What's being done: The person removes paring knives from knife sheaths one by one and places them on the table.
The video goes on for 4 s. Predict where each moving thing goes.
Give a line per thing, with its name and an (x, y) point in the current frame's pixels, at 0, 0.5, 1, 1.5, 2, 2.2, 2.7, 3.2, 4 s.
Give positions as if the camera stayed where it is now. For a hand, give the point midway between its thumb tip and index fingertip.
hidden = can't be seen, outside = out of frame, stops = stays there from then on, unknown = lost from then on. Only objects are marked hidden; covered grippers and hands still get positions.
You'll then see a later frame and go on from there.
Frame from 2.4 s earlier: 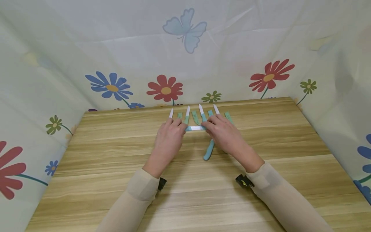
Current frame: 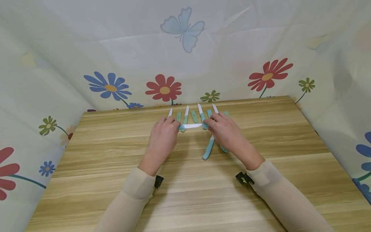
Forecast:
blue-handled paring knife with white blade: (183, 126) (181, 127) (178, 129) (178, 131) (180, 134) (181, 136) (184, 138) (186, 139) (187, 140)
blue knife sheath: (208, 126) (207, 126) (208, 127) (206, 128) (201, 130) (198, 132) (196, 144) (195, 146) (194, 147)
left hand: (176, 127) (173, 127) (170, 130) (171, 136) (174, 141) (175, 142) (177, 143) (179, 144) (182, 144)
right hand: (202, 126) (202, 126) (202, 126) (198, 128) (193, 128) (191, 130) (191, 137) stops

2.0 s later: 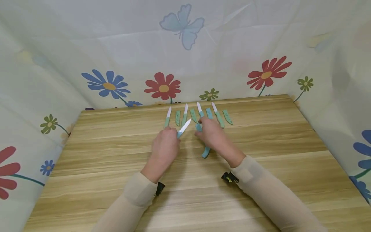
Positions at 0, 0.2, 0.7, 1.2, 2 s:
blue-handled paring knife with white blade: (180, 133) (180, 134) (183, 136) (185, 138) (186, 139)
blue knife sheath: (200, 129) (197, 131) (195, 142) (195, 145) (193, 145)
left hand: (174, 139) (175, 140) (177, 141) (179, 142) (181, 142)
right hand: (193, 127) (191, 129) (191, 136) stops

